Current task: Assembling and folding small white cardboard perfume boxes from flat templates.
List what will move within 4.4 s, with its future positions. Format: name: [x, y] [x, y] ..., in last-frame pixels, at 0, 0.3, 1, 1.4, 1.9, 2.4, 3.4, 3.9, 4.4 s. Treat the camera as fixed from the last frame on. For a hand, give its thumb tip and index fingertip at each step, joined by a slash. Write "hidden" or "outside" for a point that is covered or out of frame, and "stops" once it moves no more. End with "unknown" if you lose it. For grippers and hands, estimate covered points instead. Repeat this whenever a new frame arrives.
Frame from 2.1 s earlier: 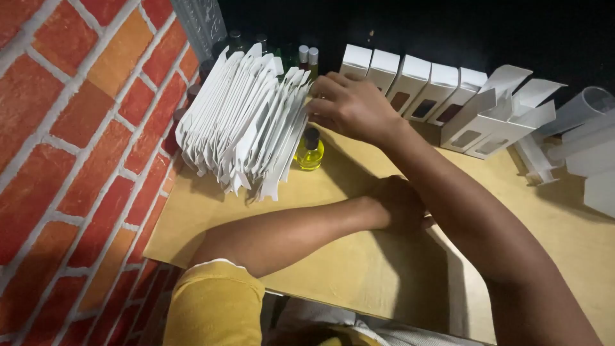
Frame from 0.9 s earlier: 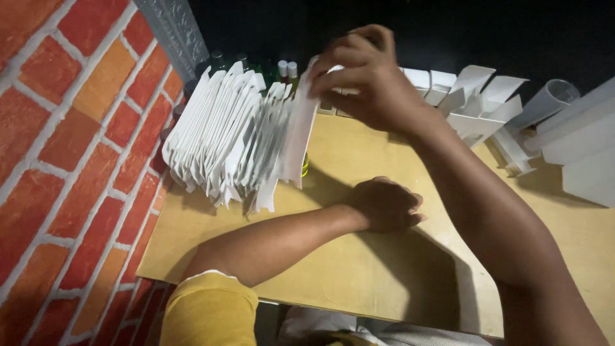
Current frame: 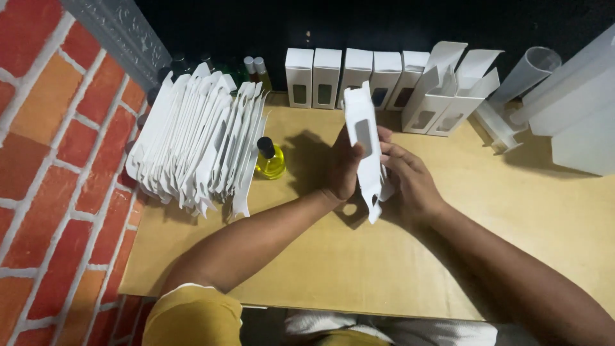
white cardboard perfume box with window: [365, 146] [370, 143] [353, 134] [363, 129] [378, 141] [386, 150] [375, 147] [371, 132] [384, 141]
left hand: [356, 144]/[382, 128] [386, 147]/[364, 132] [349, 120]/[347, 112] [374, 124]/[347, 111] [373, 123]/[380, 142] [380, 164]/[392, 115] [368, 162]/[401, 141] [378, 128]/[369, 146] [387, 160]/[385, 110]
right hand: [379, 159]/[370, 148] [369, 178]/[364, 164] [369, 181]/[376, 135] [383, 157]/[370, 134] [392, 145]/[388, 159] [405, 152]/[385, 162] [388, 158]/[375, 171] [392, 149]/[378, 149] [402, 154]/[382, 156]

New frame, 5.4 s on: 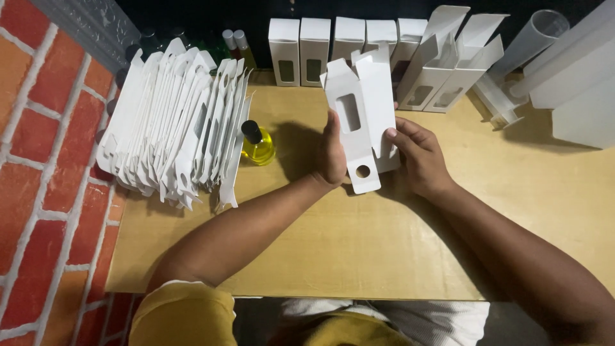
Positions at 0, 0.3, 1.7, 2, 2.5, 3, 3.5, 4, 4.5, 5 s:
white cardboard perfume box with window: [361, 115] [372, 130] [394, 129] [392, 129] [390, 146] [390, 158] [391, 161] [397, 164] stops
left hand: [343, 108]/[382, 93] [347, 123]/[381, 95] [387, 149]/[382, 109] [384, 147]/[382, 109] [387, 159]/[391, 126] [389, 183]/[391, 127] [389, 185]/[386, 146] [396, 178]/[386, 146] [395, 185]/[385, 151] [391, 190]/[393, 148]
right hand: [388, 130]/[376, 121] [378, 152]/[366, 121] [390, 185]/[427, 133] [392, 174]/[404, 152] [400, 192]/[449, 136] [398, 184]/[439, 126] [391, 187]/[406, 145] [388, 178]/[427, 152] [389, 183]/[417, 152] [392, 185]/[409, 158]

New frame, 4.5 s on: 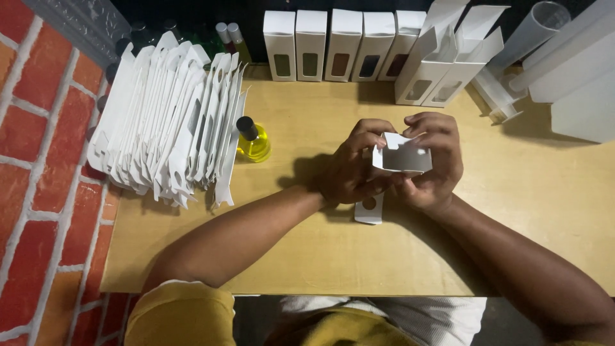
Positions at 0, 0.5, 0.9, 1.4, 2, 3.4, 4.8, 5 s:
white cardboard perfume box with window: [397, 161] [398, 162] [399, 160] [398, 165] [398, 167] [399, 157] [417, 108] [417, 108]
left hand: [394, 181]/[384, 147] [390, 186]/[392, 143] [394, 180]/[390, 137] [395, 185]/[393, 164] [398, 187]/[394, 170] [396, 173]/[394, 153] [390, 144]/[389, 117] [391, 146]/[388, 114]
right hand: [388, 179]/[416, 148] [391, 181]/[408, 153] [397, 178]/[411, 150] [397, 193]/[408, 152] [394, 191]/[407, 154] [402, 181]/[417, 141] [421, 117]/[425, 99] [425, 117]/[424, 102]

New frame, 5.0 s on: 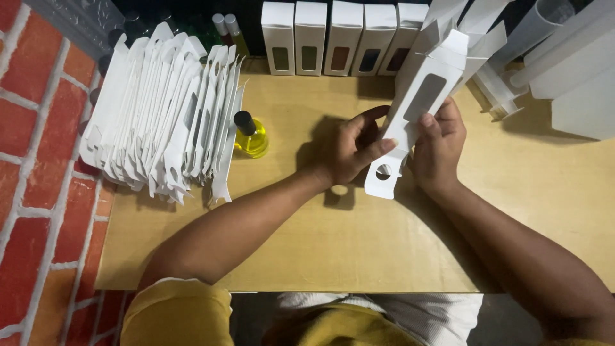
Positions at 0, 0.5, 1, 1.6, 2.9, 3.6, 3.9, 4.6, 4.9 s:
white cardboard perfume box with window: [419, 104] [388, 120] [385, 128] [386, 130] [396, 145] [391, 145] [388, 147] [394, 146] [397, 150]
left hand: [393, 143]/[390, 109] [387, 142]/[378, 98] [388, 151]/[382, 101] [388, 153]/[386, 106] [389, 168]/[398, 121] [390, 174]/[390, 121] [394, 174]/[389, 124] [398, 178]/[397, 122] [390, 184]/[401, 123]
right hand: [427, 113]/[425, 97] [409, 135]/[458, 77] [385, 154]/[411, 109] [402, 158]/[422, 111] [412, 157]/[397, 103] [407, 165]/[398, 115] [401, 164]/[403, 126] [403, 163]/[409, 128] [407, 149]/[412, 131]

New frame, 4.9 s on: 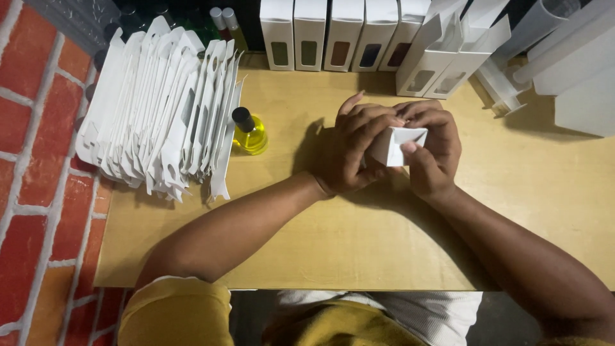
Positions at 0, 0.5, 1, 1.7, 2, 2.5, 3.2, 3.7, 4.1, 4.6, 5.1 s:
white cardboard perfume box with window: [398, 146] [395, 149] [380, 121] [381, 128] [376, 121] [372, 121] [382, 123] [411, 82] [380, 112] [395, 133] [390, 133]
left hand: [390, 181]/[402, 119] [392, 183]/[400, 117] [376, 145]/[368, 90] [396, 154]/[376, 108] [387, 138]/[376, 107] [381, 129]/[378, 109] [400, 145]/[398, 108] [414, 176]/[393, 150] [376, 133]/[364, 109] [395, 165]/[384, 112] [397, 165]/[391, 103]
right hand: [407, 146]/[413, 127] [393, 169]/[412, 132] [389, 154]/[397, 137] [403, 143]/[413, 126] [389, 138]/[404, 119] [389, 128]/[399, 120] [397, 140]/[390, 95] [435, 124]/[444, 83] [390, 171]/[420, 124] [402, 149]/[435, 100] [404, 152]/[412, 122]

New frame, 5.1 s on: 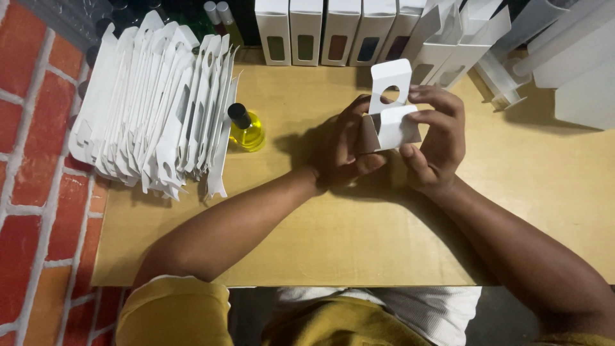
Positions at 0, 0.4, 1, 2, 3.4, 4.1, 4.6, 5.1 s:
white cardboard perfume box with window: [389, 127] [378, 117] [385, 133] [383, 139] [385, 144] [382, 148] [380, 138] [381, 138]
left hand: [396, 160]/[390, 96] [370, 135]/[362, 86] [390, 156]/[387, 91] [375, 155]/[388, 111] [377, 153]/[386, 111] [381, 162]/[390, 122] [376, 146]/[385, 112] [378, 145]/[384, 110]
right hand: [404, 145]/[412, 115] [411, 186]/[428, 146] [411, 189]/[426, 111] [403, 200]/[391, 140] [395, 154]/[393, 136] [371, 153]/[382, 140] [390, 121]/[393, 89] [372, 126]/[412, 83]

